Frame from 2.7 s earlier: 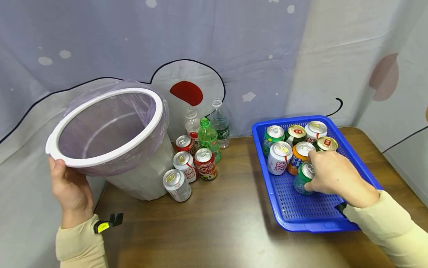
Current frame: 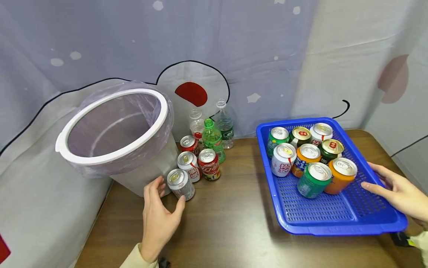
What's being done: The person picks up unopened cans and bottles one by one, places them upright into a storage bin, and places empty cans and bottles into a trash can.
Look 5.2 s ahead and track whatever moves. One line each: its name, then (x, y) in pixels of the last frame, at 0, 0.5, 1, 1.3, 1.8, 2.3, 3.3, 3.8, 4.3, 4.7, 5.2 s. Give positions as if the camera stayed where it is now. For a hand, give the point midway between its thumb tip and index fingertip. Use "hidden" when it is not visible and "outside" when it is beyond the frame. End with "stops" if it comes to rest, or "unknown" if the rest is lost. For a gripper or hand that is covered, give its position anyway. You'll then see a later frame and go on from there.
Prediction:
silver soda can: (181, 185) (182, 185) (188, 186) (192, 190) (227, 180) (281, 170) (288, 177) stops
left hand: (173, 186) (179, 181) (186, 181) (192, 184) (226, 175) (282, 166) (292, 172) stops
right hand: (361, 170) (353, 169) (353, 174) stops

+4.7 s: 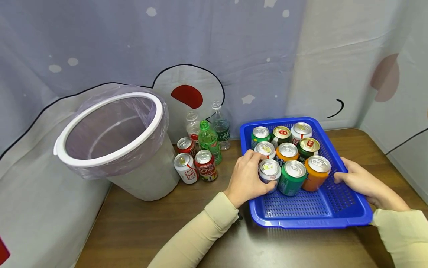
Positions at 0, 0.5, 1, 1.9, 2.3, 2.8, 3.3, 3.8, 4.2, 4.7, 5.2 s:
red can with colorful label: (207, 166) (207, 166) (207, 166) (207, 166) (208, 162) (207, 162) (207, 162) (210, 163) (215, 165) (214, 168) (218, 168)
left hand: (269, 170) (269, 170) (264, 170) (213, 153) (208, 155) (207, 157) (207, 157) (210, 160) (215, 162) (215, 165) (221, 164)

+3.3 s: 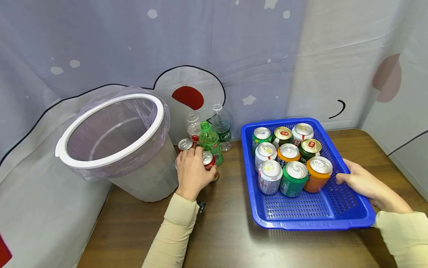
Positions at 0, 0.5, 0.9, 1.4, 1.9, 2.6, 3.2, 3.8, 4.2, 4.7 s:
red can with colorful label: (209, 163) (212, 164) (216, 166) (216, 169) (219, 169) (256, 176) (309, 189) (328, 196) (332, 198) (337, 200)
left hand: (208, 158) (211, 161) (216, 163) (216, 166) (222, 165) (259, 173) (309, 190) (327, 196) (329, 197) (333, 198)

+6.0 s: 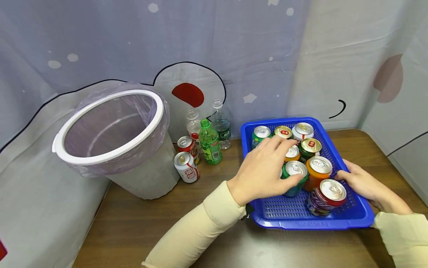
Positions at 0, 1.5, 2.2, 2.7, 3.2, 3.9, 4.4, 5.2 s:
green plastic bottle: (210, 142) (212, 139) (214, 136) (195, 116) (101, 85) (101, 117) (103, 124) (142, 130)
left hand: (296, 158) (210, 131) (212, 129) (189, 109) (93, 81) (98, 107) (104, 117) (108, 116)

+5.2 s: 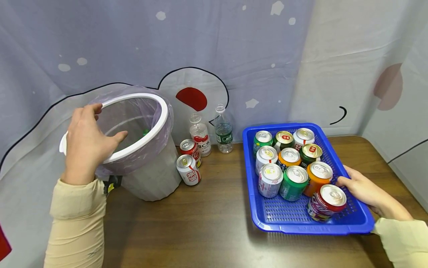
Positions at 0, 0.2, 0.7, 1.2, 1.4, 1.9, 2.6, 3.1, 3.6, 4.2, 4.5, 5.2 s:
clear bottle with dark green label: (223, 130) (223, 130) (223, 130) (223, 130) (223, 130) (223, 130) (223, 130) (223, 130) (223, 130) (224, 125) (225, 125) (218, 115)
left hand: (115, 118) (114, 118) (114, 117) (116, 117) (121, 117) (146, 119) (193, 122) (214, 120) (220, 117) (221, 120) (222, 121) (216, 110)

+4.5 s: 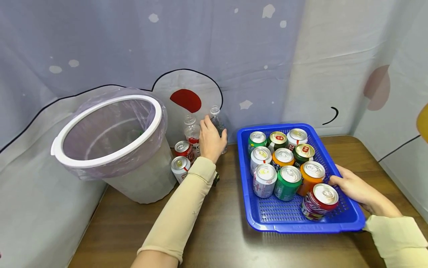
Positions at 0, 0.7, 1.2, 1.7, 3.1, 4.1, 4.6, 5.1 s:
clear bottle with dark green label: (219, 127) (212, 117) (191, 99) (150, 93) (91, 118) hidden hidden hidden
left hand: (216, 122) (211, 111) (188, 97) (147, 92) (92, 111) (100, 118) (98, 117) (107, 119)

